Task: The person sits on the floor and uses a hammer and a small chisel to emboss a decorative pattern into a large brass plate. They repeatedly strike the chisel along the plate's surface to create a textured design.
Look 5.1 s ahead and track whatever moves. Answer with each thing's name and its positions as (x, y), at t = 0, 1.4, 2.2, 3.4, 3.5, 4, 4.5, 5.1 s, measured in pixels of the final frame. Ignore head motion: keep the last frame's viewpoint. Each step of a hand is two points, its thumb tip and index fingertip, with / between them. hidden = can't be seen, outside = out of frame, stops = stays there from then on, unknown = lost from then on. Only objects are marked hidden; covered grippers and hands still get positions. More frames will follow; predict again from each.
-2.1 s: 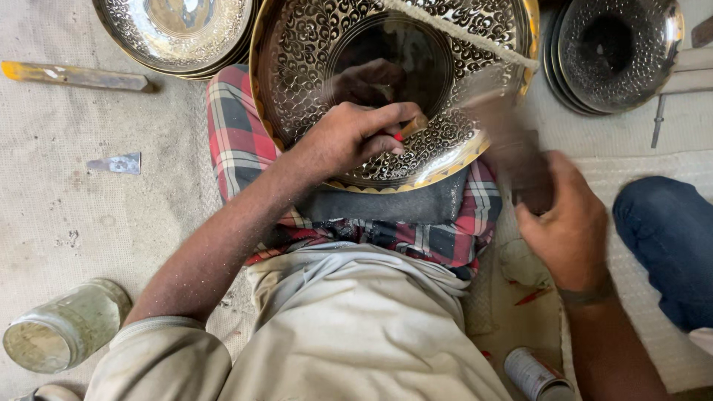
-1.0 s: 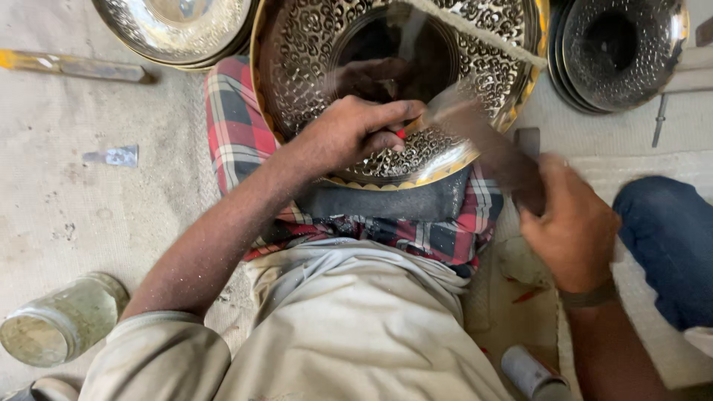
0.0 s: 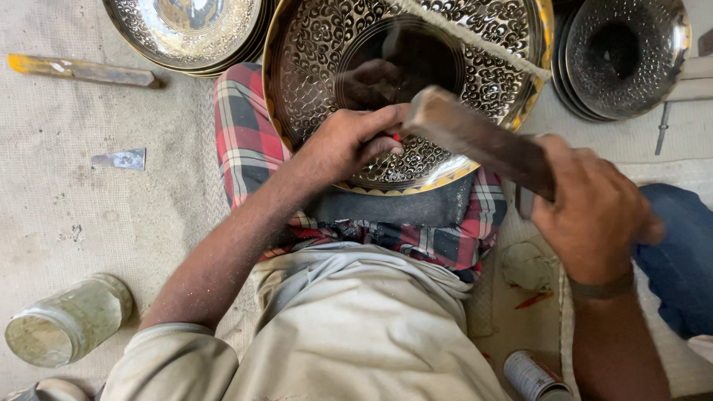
wooden mallet stick: (507, 156) (575, 185) (494, 190) (538, 230) (516, 233) (555, 188) (485, 186) (500, 194)
small chisel with red band: (399, 135) (424, 154) (422, 151) (429, 192) (419, 222) (421, 140) (417, 141) (419, 151)
left hand: (405, 154)/(414, 118) (407, 171)/(441, 133) (409, 169)/(441, 137) (404, 194)/(445, 182) (397, 222)/(442, 210) (400, 149)/(439, 127) (402, 150)/(440, 130) (404, 161)/(442, 140)
right hand: (537, 186)/(543, 139) (506, 220)/(533, 203) (504, 228)/(524, 193) (504, 196)/(540, 174) (506, 176)/(542, 155) (493, 210)/(520, 196) (487, 216)/(517, 192) (490, 224)/(520, 197)

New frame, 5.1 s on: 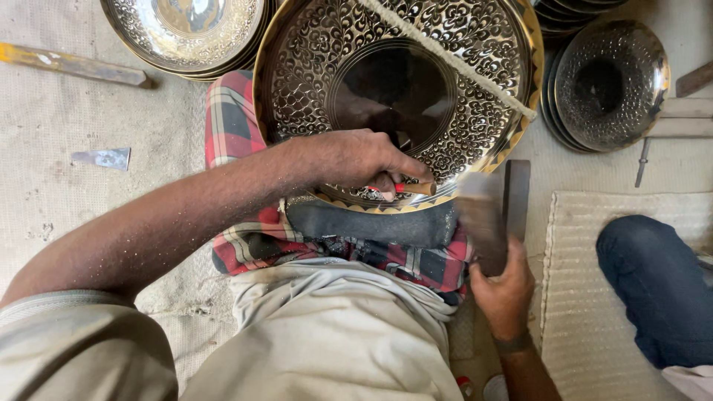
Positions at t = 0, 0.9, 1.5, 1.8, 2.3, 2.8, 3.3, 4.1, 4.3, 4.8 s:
wooden mallet stick: (485, 232) (623, 253) (394, 118) (391, 81) (449, 120) (445, 116) (443, 126) (428, 115) (446, 127) (416, 59)
small chisel with red band: (409, 188) (345, 121) (301, 144) (301, 145) (301, 147) (302, 144) (298, 141) (301, 137) (306, 140) (302, 134)
left hand: (393, 197)/(432, 179) (354, 140)/(353, 92) (317, 157)/(293, 125) (316, 156)/(293, 122) (319, 158)/(297, 122) (316, 153)/(295, 122) (313, 150)/(290, 116) (314, 153)/(295, 118) (318, 156)/(297, 118) (311, 150)/(294, 116)
right hand: (475, 261)/(504, 236) (500, 260)/(500, 265) (434, 167)/(408, 80) (442, 124)/(377, 41) (449, 141)/(371, 52) (458, 136)/(388, 66) (444, 148)/(398, 64) (455, 149)/(395, 68) (448, 155)/(399, 68) (429, 139)/(423, 18)

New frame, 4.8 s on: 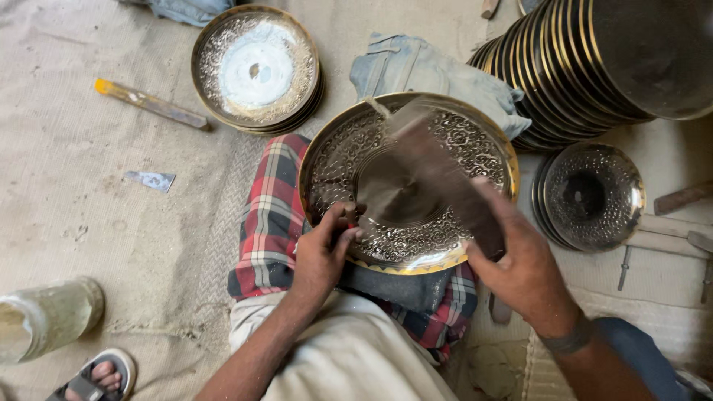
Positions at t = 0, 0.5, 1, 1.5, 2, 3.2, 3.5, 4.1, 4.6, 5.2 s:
wooden mallet stick: (459, 195) (472, 204) (474, 249) (443, 222) (470, 254) (466, 237) (460, 243) (452, 250) (496, 251) (454, 252)
small chisel with red band: (353, 218) (358, 221) (361, 224) (359, 219) (362, 223) (381, 223) (383, 222) (383, 221) stops
left hand: (357, 231)/(350, 204) (361, 234)/(359, 209) (365, 235)/(360, 206) (362, 233)/(361, 206) (367, 232)/(363, 201) (376, 234)/(390, 206) (380, 234)/(394, 206) (380, 231)/(391, 209) (384, 238)/(395, 210) (382, 235)/(399, 207)
right hand: (459, 248)/(470, 177) (466, 251)/(491, 185) (471, 272)/(460, 207) (482, 272)/(459, 213) (465, 270)/(463, 208) (468, 297)/(481, 235) (472, 294)/(486, 234) (461, 306)/(475, 241) (467, 295)/(499, 240) (465, 305)/(480, 247)

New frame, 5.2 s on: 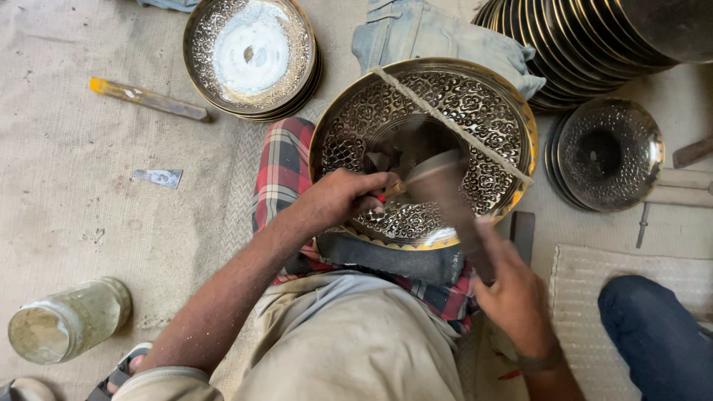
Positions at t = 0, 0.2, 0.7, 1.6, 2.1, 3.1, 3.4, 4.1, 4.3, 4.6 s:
wooden mallet stick: (459, 221) (453, 227) (468, 217) (475, 223) (460, 229) (475, 233) (468, 234) (449, 231) (488, 236) (466, 232)
small chisel with red band: (388, 194) (386, 196) (382, 187) (386, 197) (386, 199) (387, 201) (386, 202) (387, 202) (366, 180) (370, 200)
left hand: (381, 209)/(398, 177) (381, 209)/(398, 181) (380, 204)/(386, 171) (381, 213)/(395, 183) (381, 211)/(395, 182) (378, 215)/(397, 187) (376, 212)/(396, 186) (377, 210)/(396, 186) (372, 194)/(365, 161) (377, 208)/(372, 187)
right hand: (474, 274)/(487, 213) (476, 278)/(495, 217) (468, 267)/(493, 209) (468, 276)/(493, 215) (472, 275)/(491, 215) (464, 288)/(482, 231) (465, 287)/(490, 229) (469, 279)/(492, 229) (462, 280)/(502, 233) (470, 275)/(492, 235)

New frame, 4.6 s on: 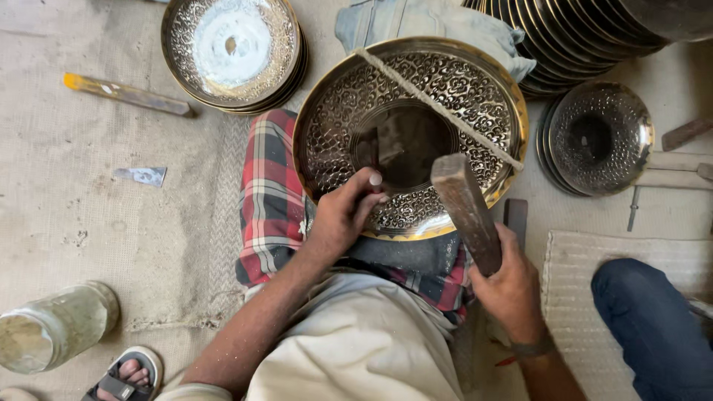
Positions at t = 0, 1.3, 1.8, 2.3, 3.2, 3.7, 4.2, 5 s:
wooden mallet stick: (470, 217) (504, 207) (471, 167) (576, 203) (495, 204) (550, 194) (536, 228) (530, 226)
small chisel with red band: (373, 189) (379, 184) (374, 173) (402, 184) (404, 184) (405, 185) (409, 196) (409, 197)
left hand: (380, 197)/(374, 176) (383, 190)/(378, 156) (382, 182)/(376, 156) (399, 203)/(410, 168) (400, 205)/(414, 167) (400, 207)/(412, 172) (400, 213)/(417, 179) (400, 211)/(420, 182)
right hand: (475, 261)/(497, 220) (512, 232)/(505, 172) (512, 233)/(517, 168) (502, 243)/(533, 203) (510, 252)/(531, 203) (507, 261)/(526, 222) (490, 265)/(520, 229) (500, 270)/(523, 229)

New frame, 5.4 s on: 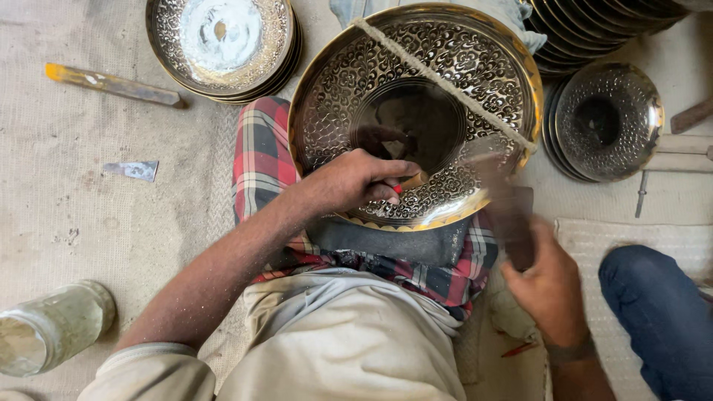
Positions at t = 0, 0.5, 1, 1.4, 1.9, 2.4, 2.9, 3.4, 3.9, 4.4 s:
wooden mallet stick: (504, 209) (474, 231) (490, 246) (535, 249) (480, 244) (513, 244) (511, 242) (533, 188) (531, 182) (501, 200)
small chisel with red band: (405, 184) (410, 196) (411, 201) (412, 199) (412, 200) (410, 203) (408, 204) (390, 133) (422, 160) (433, 163)
left hand: (394, 198)/(415, 169) (397, 207)/(423, 182) (393, 212)/(424, 191) (400, 209)/(429, 187) (401, 207)/(428, 186) (397, 210)/(428, 192) (397, 207)/(431, 193) (384, 155)/(394, 121) (424, 179)/(439, 143) (429, 184)/(447, 147)
right hand: (504, 262)/(523, 217) (489, 269)/(511, 243) (482, 283)/(509, 256) (484, 279)/(502, 263) (480, 284)/(504, 255) (477, 280)/(504, 251) (477, 275)/(507, 250) (475, 226)/(515, 203) (490, 223)/(522, 195) (516, 252)/(541, 211)

